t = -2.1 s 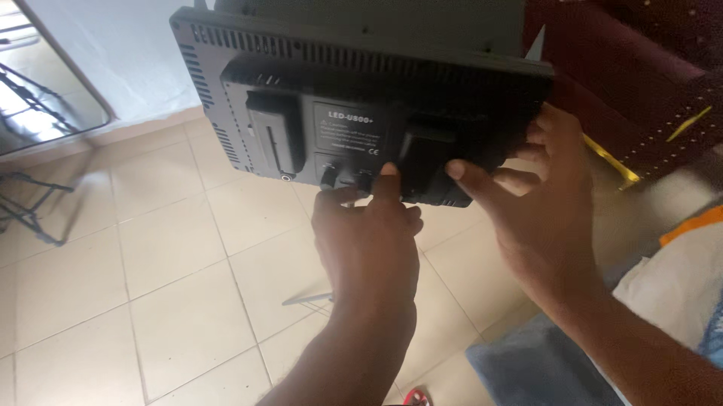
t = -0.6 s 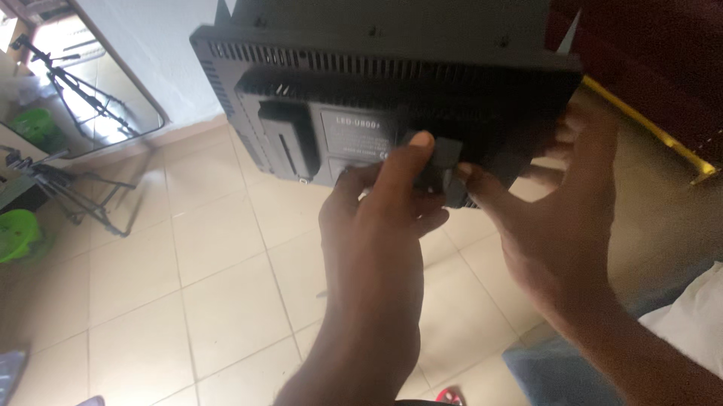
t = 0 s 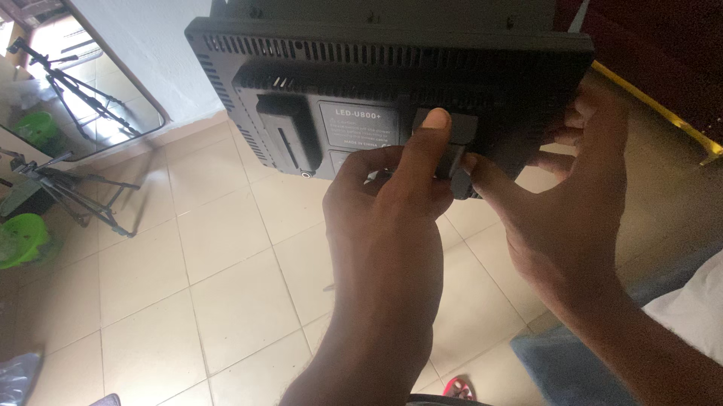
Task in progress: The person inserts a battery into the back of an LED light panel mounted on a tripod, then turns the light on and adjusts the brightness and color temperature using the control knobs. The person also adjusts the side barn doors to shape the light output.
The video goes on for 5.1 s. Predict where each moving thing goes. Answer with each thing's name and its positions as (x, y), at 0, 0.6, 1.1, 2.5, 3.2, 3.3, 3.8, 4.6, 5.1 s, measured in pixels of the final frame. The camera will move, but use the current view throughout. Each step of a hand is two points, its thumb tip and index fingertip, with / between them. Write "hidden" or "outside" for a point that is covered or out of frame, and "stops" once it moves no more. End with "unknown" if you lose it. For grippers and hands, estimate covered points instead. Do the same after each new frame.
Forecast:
black LED light panel with barn doors: (386, 107) (385, 106) (382, 101) (377, 101) (374, 99) (375, 98) (380, 100) (374, 100) (371, 103)
left hand: (429, 120)/(416, 159) (438, 104)/(421, 154) (432, 125)/(416, 167) (423, 112)/(402, 168) (419, 127)/(398, 165) (421, 125)/(401, 161) (427, 124)/(400, 172) (422, 114)/(396, 160) (422, 122)/(400, 157)

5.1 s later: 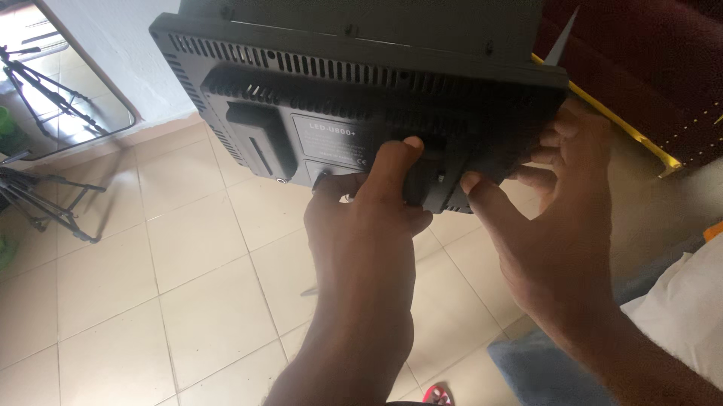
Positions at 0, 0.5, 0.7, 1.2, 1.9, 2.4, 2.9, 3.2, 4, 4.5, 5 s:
black LED light panel with barn doors: (357, 115) (360, 106) (362, 105) (361, 112) (377, 110) (353, 115) (370, 122) (364, 112) (376, 95) (362, 95) (362, 90)
black rectangular battery: (262, 140) (262, 140) (262, 140) (262, 140) (262, 140) (262, 140) (262, 140) (262, 140) (291, 138) (288, 133) (293, 140)
left hand: (409, 138)/(386, 170) (408, 129)/(386, 172) (406, 143)/(388, 185) (407, 154)/(378, 188) (292, 213)/(307, 211) (227, 116)/(263, 176) (252, 124)/(280, 186) (221, 117)/(284, 168) (267, 150)/(249, 172) (255, 141)/(248, 143) (253, 129)/(255, 127)
right hand: (462, 182)/(528, 118) (466, 171)/(525, 114) (473, 161)/(521, 112) (493, 158)/(523, 129) (491, 196)/(516, 174) (393, 248)/(394, 266) (385, 236)/(387, 260) (363, 227)/(373, 229) (269, 170)/(248, 91) (266, 162)/(245, 82) (278, 178)/(241, 90)

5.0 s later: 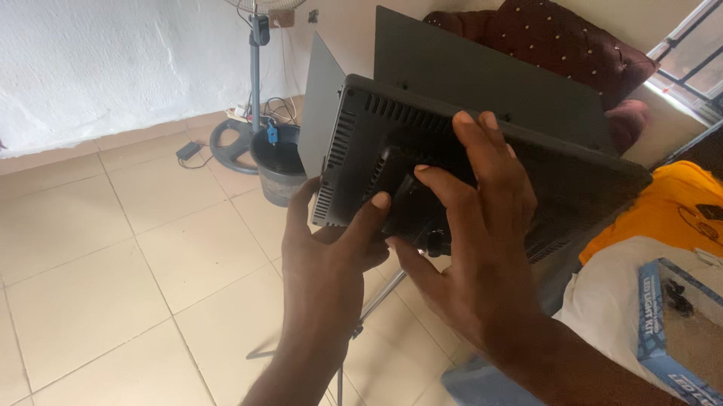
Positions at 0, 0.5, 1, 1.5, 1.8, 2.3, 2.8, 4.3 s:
black LED light panel with barn doors: (474, 167) (486, 173) (494, 178) (489, 181) (488, 180) (489, 182) (491, 170) (488, 166)
black rectangular battery: (416, 209) (420, 213) (436, 220) (511, 148) (486, 170) (494, 181) (451, 216) (429, 220)
left hand: (379, 199)/(327, 188) (388, 203)/(333, 191) (395, 210)/(336, 204) (341, 221)/(336, 205) (370, 228)/(342, 196) (386, 213)/(332, 203) (388, 214)/(336, 189) (396, 217)/(333, 197)
right hand: (394, 244)/(425, 174) (401, 245)/(430, 181) (422, 265)/(456, 181) (545, 168)/(503, 127) (486, 228)/(515, 124) (528, 179)/(507, 144) (466, 241)/(468, 187) (429, 223)/(445, 199)

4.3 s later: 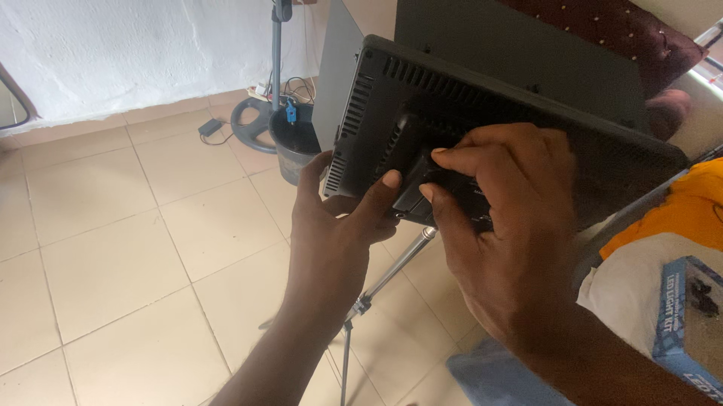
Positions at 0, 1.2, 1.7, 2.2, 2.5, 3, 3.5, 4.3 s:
black LED light panel with barn doors: (497, 135) (496, 135) (496, 136) (496, 136) (496, 135) (494, 141) (496, 143) (487, 152)
left hand: (391, 179)/(334, 162) (391, 179)/(336, 171) (386, 178)/(335, 161) (385, 170)/(337, 160) (385, 163)/(337, 153) (383, 171)/(335, 159) (380, 180)/(392, 194) (346, 211)/(361, 219)
right hand: (423, 186)/(440, 158) (438, 176)/(441, 153) (438, 185)/(448, 155) (446, 177)/(454, 153) (446, 185)/(460, 156) (438, 194)/(453, 164) (431, 220)/(454, 152) (537, 216)/(561, 177)

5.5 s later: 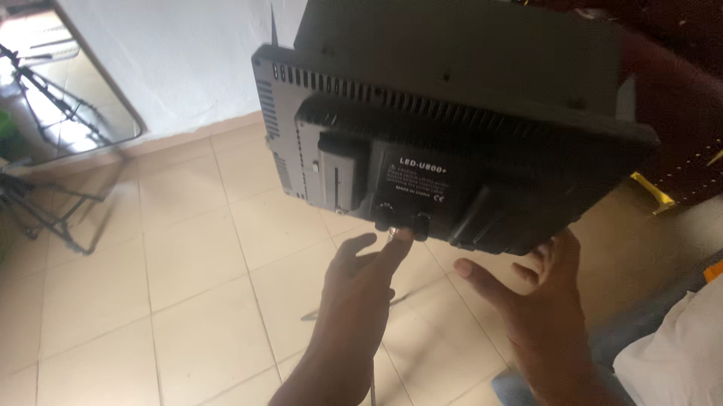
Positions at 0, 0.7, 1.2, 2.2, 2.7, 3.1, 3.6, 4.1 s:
black LED light panel with barn doors: (443, 152) (419, 148) (421, 146) (423, 150) (429, 151) (430, 150) (427, 150) (411, 152)
left hand: (403, 234)/(372, 249) (417, 230)/(398, 219) (408, 225)/(400, 211) (408, 225)/(391, 213) (410, 226)/(397, 215) (411, 226)/(395, 211) (407, 232)/(391, 215) (397, 243)/(382, 224)
right hand: (464, 266)/(537, 218) (463, 253)/(512, 231) (454, 250)/(521, 224) (459, 254)/(523, 225) (450, 255)/(534, 226) (450, 255)/(533, 229) (455, 256)/(529, 222) (474, 248)/(506, 230)

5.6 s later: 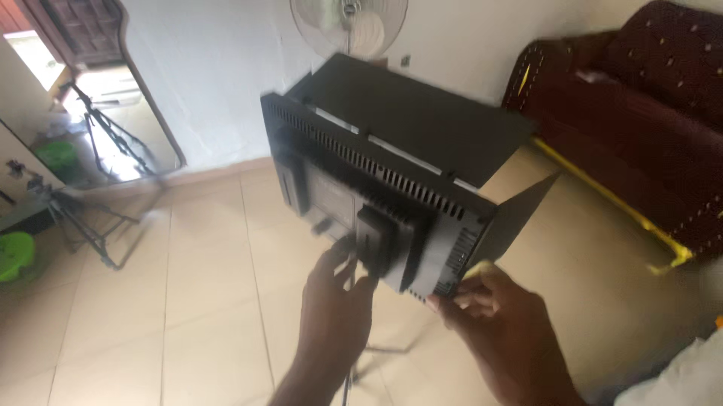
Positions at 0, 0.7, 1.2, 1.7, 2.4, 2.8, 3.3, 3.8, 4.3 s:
black LED light panel with barn doors: (384, 186) (399, 185) (423, 187) (412, 169) (473, 145) (492, 158) (474, 141) (469, 139) (407, 181)
left hand: (371, 274)/(356, 229) (392, 260)/(391, 245) (408, 225)/(390, 246) (457, 157)/(376, 173) (498, 142)/(442, 154) (496, 173)/(496, 145) (481, 155)/(475, 142) (510, 156)/(491, 152) (460, 214)/(454, 228)
right hand: (438, 300)/(447, 298) (458, 277)/(457, 272) (517, 181)/(514, 173) (512, 188)/(509, 200) (480, 111)/(471, 138) (473, 115)/(470, 128) (466, 111)/(460, 120) (428, 120)/(417, 133) (383, 130)/(365, 148)

